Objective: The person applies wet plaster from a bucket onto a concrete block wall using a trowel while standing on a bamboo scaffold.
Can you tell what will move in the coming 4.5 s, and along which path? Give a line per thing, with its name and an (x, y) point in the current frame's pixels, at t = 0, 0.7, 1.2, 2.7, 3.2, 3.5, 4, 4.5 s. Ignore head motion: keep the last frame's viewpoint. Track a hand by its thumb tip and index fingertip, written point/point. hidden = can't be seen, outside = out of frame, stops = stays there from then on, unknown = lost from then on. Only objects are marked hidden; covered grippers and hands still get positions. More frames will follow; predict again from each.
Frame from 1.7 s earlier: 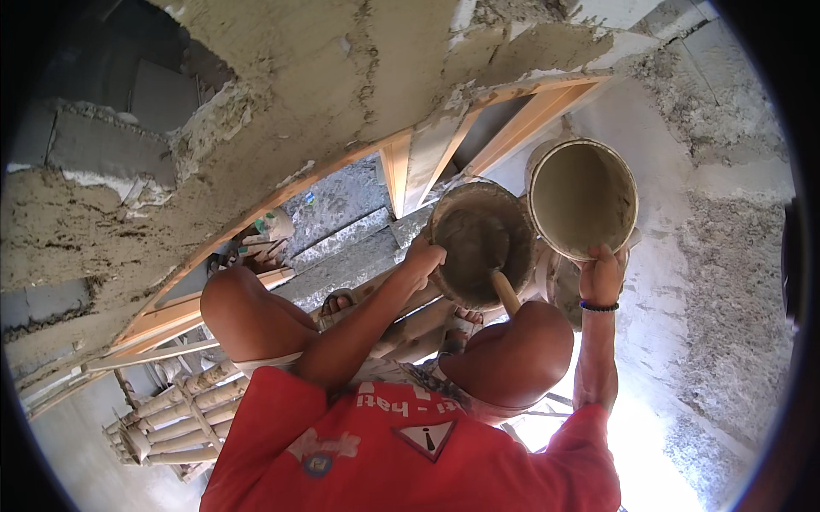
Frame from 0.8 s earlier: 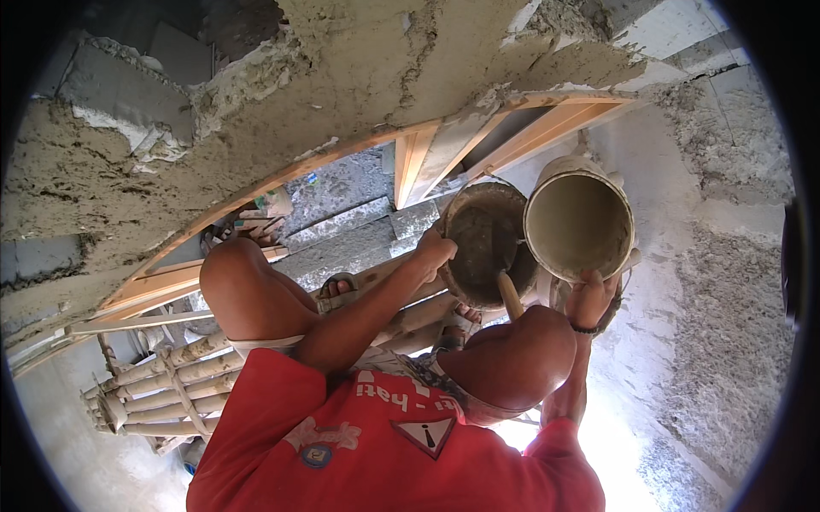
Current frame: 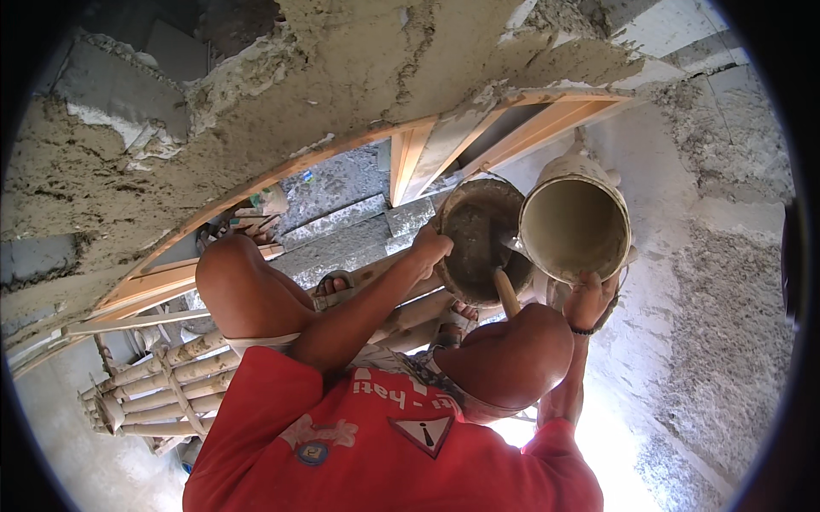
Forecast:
white plastic pail: (574, 223) (590, 221) (638, 188) (619, 209) (627, 212) stops
wooden-handled trowel: (501, 270) (501, 270) (501, 270) (501, 270) (508, 264) (510, 268) (512, 221) (502, 253)
left hand: (446, 250)/(454, 226) (447, 250)/(451, 228) (434, 247)/(437, 232) (433, 243)/(432, 237) (451, 250)/(452, 235) (451, 249)/(452, 233) (451, 249)/(453, 224) (448, 249)/(452, 222)
right hand: (590, 275)/(603, 248) (600, 276)/(612, 252) (655, 225)/(646, 216) (623, 225)/(635, 233) (498, 293)/(509, 288) (510, 291)/(515, 286) (512, 245)/(514, 244) (503, 280)/(506, 280)

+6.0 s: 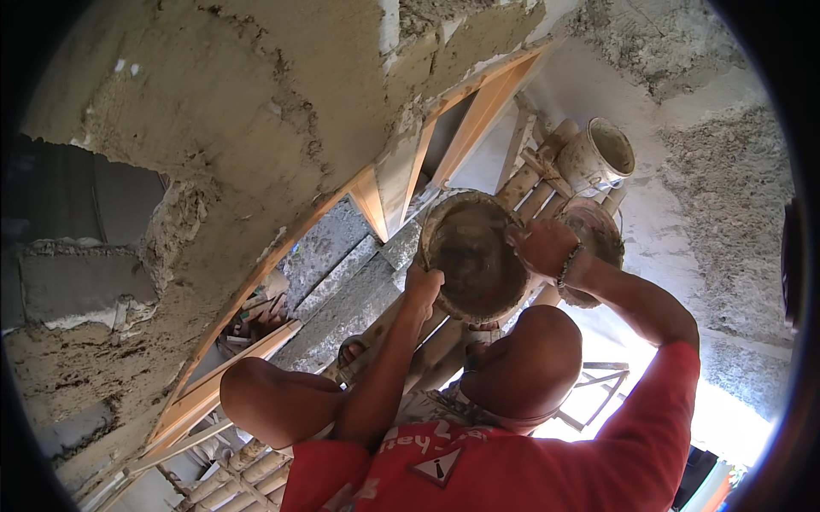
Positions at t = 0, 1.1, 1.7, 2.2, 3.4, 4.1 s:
dark plaster bucket: (475, 257) (482, 254) (480, 253) (482, 253) (489, 248) (471, 251)
wooden-handled trowel: (511, 239) (502, 247) (497, 274) (509, 248) (516, 212) (501, 231)
left hand: (441, 276)/(437, 259) (449, 272)/(451, 250) (450, 273)/(449, 249) (453, 270)/(450, 247) (458, 247)/(452, 229) (447, 270)/(441, 247)
right hand: (522, 247)/(519, 238) (514, 250)/(513, 242) (493, 289)/(500, 296) (511, 262)/(508, 249) (525, 231)/(526, 222) (510, 246)/(506, 232)

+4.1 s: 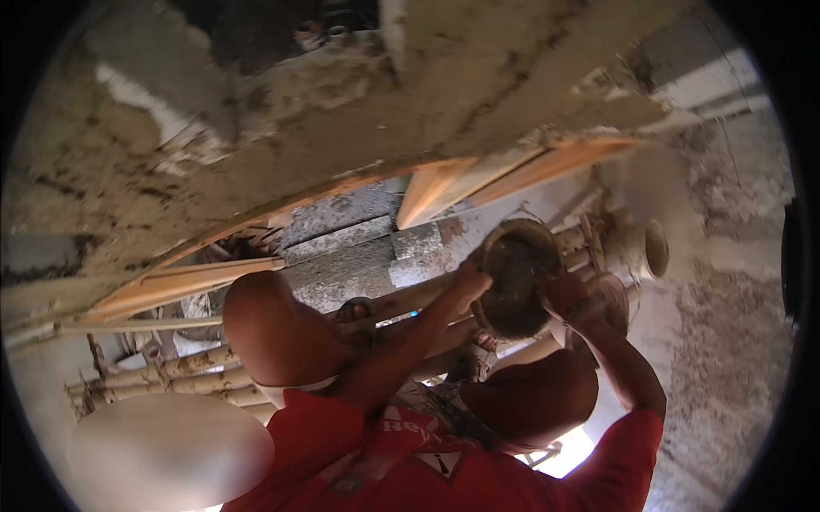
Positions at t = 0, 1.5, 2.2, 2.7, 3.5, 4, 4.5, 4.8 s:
wooden-handled trowel: (537, 275) (544, 297) (535, 318) (537, 271) (537, 300) (556, 278) (528, 307) (547, 289)
left hand: (488, 283)/(490, 260) (492, 289)/(495, 269) (495, 293)/(497, 275) (497, 293)/(496, 271) (494, 293)/(495, 275) (496, 287)/(494, 271) (494, 290)/(487, 261) (498, 294)/(496, 277)
right hand: (544, 291)/(546, 278) (548, 302)/(551, 302) (545, 331)/(544, 327) (547, 298)/(547, 295) (537, 319)/(537, 310) (560, 291)/(565, 279) (533, 333)/(533, 325) (548, 307)/(551, 291)

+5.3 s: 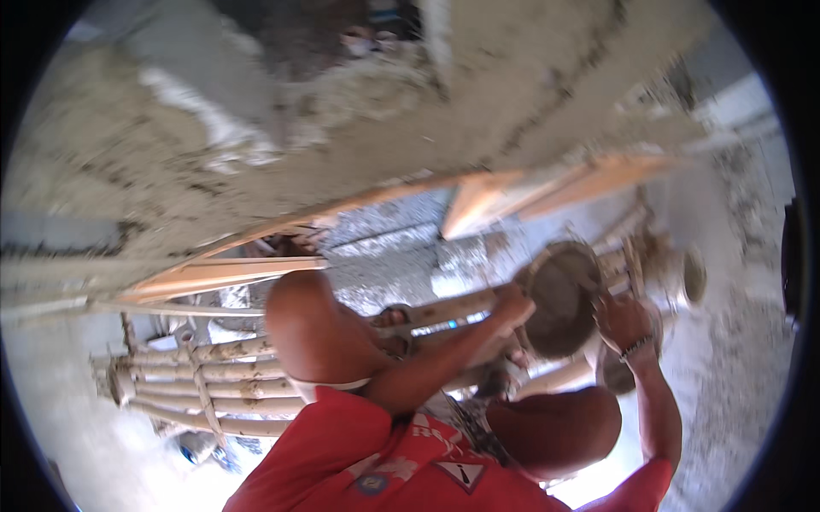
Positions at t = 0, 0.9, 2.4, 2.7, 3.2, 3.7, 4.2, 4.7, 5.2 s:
dark plaster bucket: (560, 300) hidden hidden hidden (570, 301) (679, 416) (682, 477) hidden (124, 479)
wooden-handled trowel: (592, 292) hidden hidden hidden hidden (667, 391) hidden hidden outside
left hand: (527, 306)/(522, 295) (481, 224)/(485, 192) (358, 209)/(350, 166) (365, 203)/(358, 158) (447, 316)/(447, 258) (580, 492)/(577, 400) outside outside outside/(177, 484)
right hand: (594, 315)/(596, 301) (576, 199)/(583, 190) outside outside (616, 224)/(623, 209) (669, 440)/(676, 417) unknown

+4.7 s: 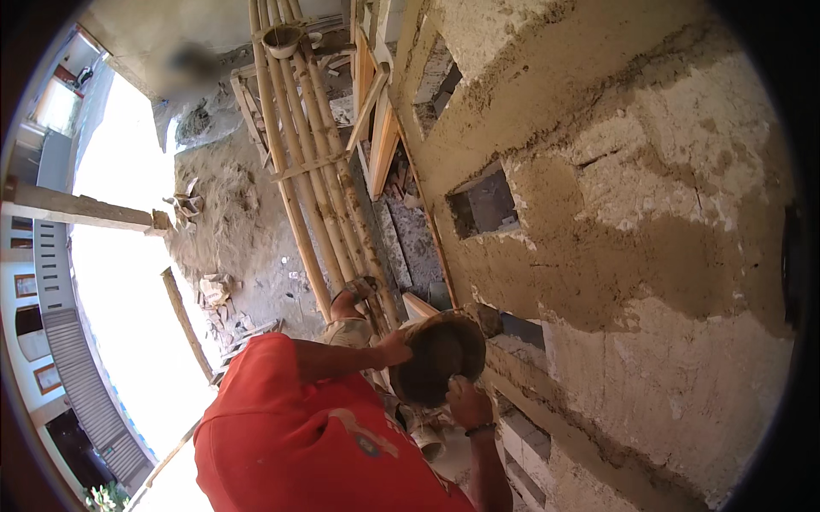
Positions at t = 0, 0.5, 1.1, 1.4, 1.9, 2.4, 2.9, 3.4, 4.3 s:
dark plaster bucket: (437, 358) (434, 314) (428, 287) (421, 284) (414, 244) (396, 188) (383, 163) (370, 140) (344, 86)
wooden-handled trowel: (454, 371) (429, 336) (433, 307) (457, 288) (412, 263) (411, 201) (408, 160) (404, 130) (364, 70)
left hand: (409, 352)/(414, 342) (397, 311)/(401, 295) (392, 291)/(400, 273) (388, 290)/(394, 268) (380, 255)/(385, 233) (360, 202)/(365, 181) (347, 174)/(355, 160) (337, 158)/(338, 138) (311, 99)/(317, 87)
right hand: (450, 394)/(457, 379) (420, 364)/(425, 356) (419, 334)/(422, 329) (452, 310)/(458, 303) (415, 285)/(419, 279) (402, 223)/(408, 220) (406, 178)/(415, 172) (411, 150)/(413, 139) (366, 76)/(368, 78)

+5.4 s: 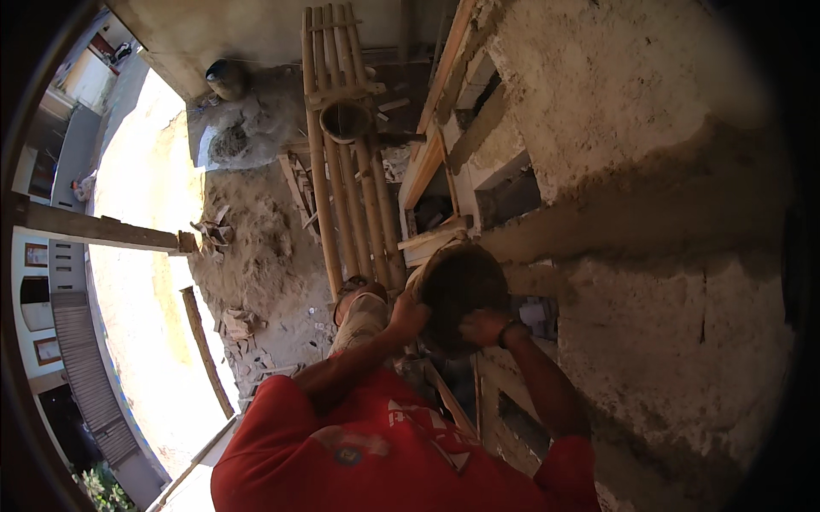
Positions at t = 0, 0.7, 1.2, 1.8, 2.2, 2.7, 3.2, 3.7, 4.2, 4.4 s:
dark plaster bucket: (459, 297) (441, 217) (436, 183) (435, 185) (415, 174) (395, 164) (387, 173) (390, 179) (382, 181) (377, 182)
wooden-handled trowel: (459, 320) (429, 236) (453, 205) (445, 190) (439, 183) (394, 179) (409, 177) (397, 196) (395, 181) (398, 176)
left hand: (426, 306)/(426, 289) (405, 222)/(409, 208) (400, 185)/(411, 163) (398, 190)/(405, 175) (385, 178)/(389, 164) (371, 167)/(378, 158) (370, 171)/(376, 162) (371, 178)/(376, 169) (363, 183)/(367, 174) (358, 184)/(362, 177)
right hand: (468, 338)/(465, 334) (431, 253)/(433, 248) (446, 224)/(450, 225) (441, 205)/(449, 202) (440, 197)/(442, 197) (401, 186)/(405, 184) (411, 184)/(415, 184) (397, 203)/(403, 203) (405, 197)/(413, 190) (413, 193)/(419, 185)

